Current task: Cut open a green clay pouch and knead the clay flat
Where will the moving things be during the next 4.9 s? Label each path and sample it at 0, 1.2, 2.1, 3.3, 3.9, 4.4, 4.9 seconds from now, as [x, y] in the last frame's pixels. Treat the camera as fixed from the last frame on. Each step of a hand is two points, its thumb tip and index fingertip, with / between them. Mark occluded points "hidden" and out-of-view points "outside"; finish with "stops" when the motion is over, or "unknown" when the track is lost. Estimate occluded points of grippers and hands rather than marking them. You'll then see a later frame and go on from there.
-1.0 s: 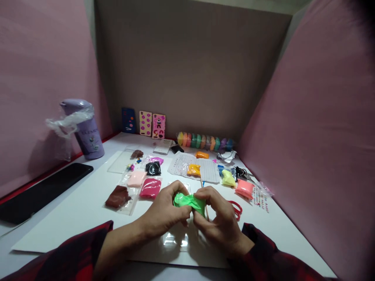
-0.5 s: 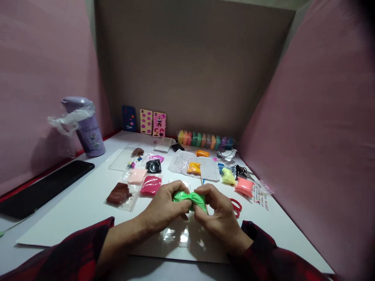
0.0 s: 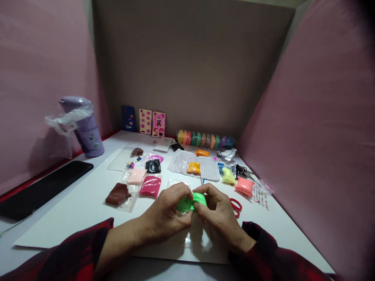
green clay pouch: [193, 202] [192, 202] [192, 203] [198, 207] [194, 213] [196, 204] [195, 207]
left hand: [186, 211]/[191, 205] [183, 209]/[192, 208] [186, 208]/[188, 205] [194, 205]/[190, 204] [191, 212]/[186, 203] [198, 213]/[189, 197] [191, 215]/[188, 200]
right hand: [195, 203]/[196, 198] [196, 200]/[192, 196] [193, 207]/[195, 200] [202, 212]/[198, 201] [197, 217]/[194, 204] [198, 209]/[196, 199] [195, 213]/[194, 203]

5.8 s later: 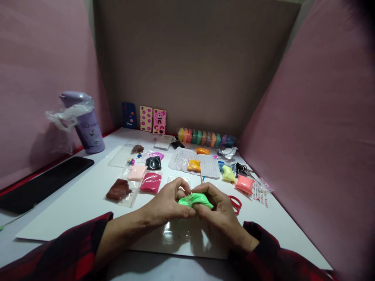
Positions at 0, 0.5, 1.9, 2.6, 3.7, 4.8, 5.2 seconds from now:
green clay pouch: [196, 201] [195, 201] [207, 194] [204, 197] [196, 198] [200, 202] [197, 202]
left hand: [196, 215]/[188, 194] [195, 215]/[188, 196] [191, 187]/[187, 187] [195, 191]/[187, 186] [193, 192]/[186, 190] [193, 193]/[192, 191] [192, 189]/[186, 193]
right hand: [197, 206]/[194, 197] [195, 207]/[194, 197] [197, 194]/[198, 191] [197, 194]/[197, 196] [195, 197]/[194, 198] [193, 201]/[198, 205] [192, 201]/[195, 202]

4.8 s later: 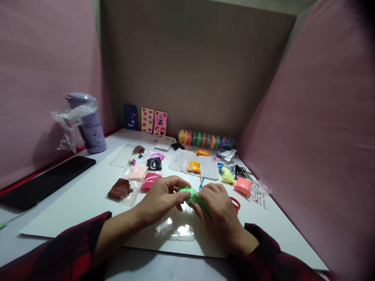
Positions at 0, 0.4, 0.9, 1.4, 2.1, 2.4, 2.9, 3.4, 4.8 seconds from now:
green clay pouch: [200, 201] [197, 202] [195, 200] [194, 197] [200, 204] [208, 201] [208, 209] [214, 191] [214, 189]
green clay lump: [187, 194] [189, 196] [185, 191] [185, 193] [184, 193] [181, 192] [182, 201] [184, 186] [168, 186]
left hand: [193, 192]/[192, 191] [193, 189]/[187, 193] [194, 193]/[190, 187] [193, 194]/[186, 190] [189, 191]/[182, 188] [192, 196]/[189, 189] [189, 204]/[190, 202] [187, 182]/[179, 185] [186, 183]/[187, 177]
right hand: [193, 200]/[198, 205] [192, 200]/[195, 202] [198, 199]/[199, 211] [197, 201]/[200, 211] [197, 203]/[197, 207] [199, 197]/[202, 206] [205, 197]/[209, 208] [215, 180]/[212, 186] [209, 189]/[206, 184]

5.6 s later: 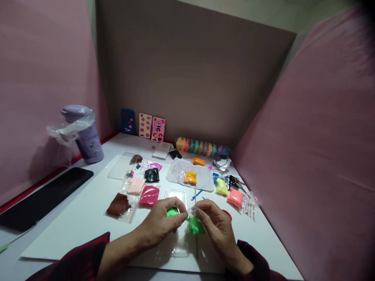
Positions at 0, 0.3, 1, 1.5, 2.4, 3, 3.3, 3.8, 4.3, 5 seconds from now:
green clay pouch: [196, 225] [190, 229] [184, 231] [184, 233] [185, 236] [185, 237] [187, 229] [186, 231] [184, 230] [188, 236]
left hand: [188, 213]/[184, 216] [187, 211]/[183, 215] [187, 215]/[184, 220] [183, 218]/[182, 225] [186, 218]/[185, 224] [187, 218]/[185, 222] [187, 211]/[185, 215] [186, 215]/[183, 220] [186, 210]/[181, 214] [188, 213]/[188, 211]
right hand: [199, 212]/[196, 211] [200, 213]/[200, 219] [196, 217]/[194, 218] [195, 218]/[195, 224] [195, 218]/[195, 227] [195, 217]/[196, 228] [199, 214]/[202, 224] [195, 218]/[196, 225] [196, 214]/[196, 222] [199, 213]/[200, 224]

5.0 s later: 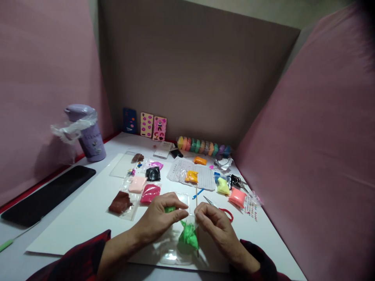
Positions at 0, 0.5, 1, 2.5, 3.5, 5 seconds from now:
green clay pouch: [189, 234] [190, 235] [189, 235] [190, 242] [192, 241] [212, 197]
green clay lump: [170, 209] [173, 214] [173, 214] [175, 218] [175, 221] [167, 194]
left hand: [188, 211]/[188, 210] [187, 217]/[185, 223] [189, 215]/[185, 222] [187, 226]/[186, 228] [186, 227]/[185, 231] [174, 191]/[176, 188]
right hand: [199, 212]/[201, 223] [195, 215]/[195, 221] [196, 218]/[194, 218] [193, 226]/[194, 225] [193, 224]/[194, 225] unknown

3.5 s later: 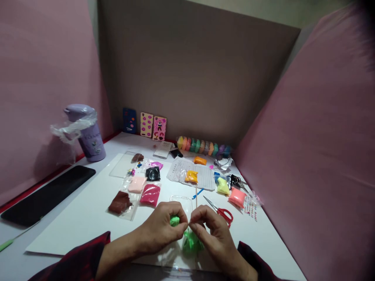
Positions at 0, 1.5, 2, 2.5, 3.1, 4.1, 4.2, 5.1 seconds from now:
green clay pouch: [191, 240] [212, 197] stops
green clay lump: [175, 221] [167, 194] [164, 192] [163, 190] [166, 200] [167, 204] [162, 190] [180, 215]
clear phone case: [179, 241] [179, 241] [179, 241] [179, 241] [188, 231] [193, 219] [189, 229] [177, 241]
thin wooden stick: [196, 201] [196, 201] [196, 201] [196, 201] [203, 218] [204, 227] stops
left hand: [185, 227]/[185, 231] [174, 191]/[176, 187] [170, 187]/[172, 184] [169, 185]/[169, 180] [175, 191]/[175, 194] [174, 187]/[175, 188] [171, 186]/[168, 184] [171, 213]/[189, 205]

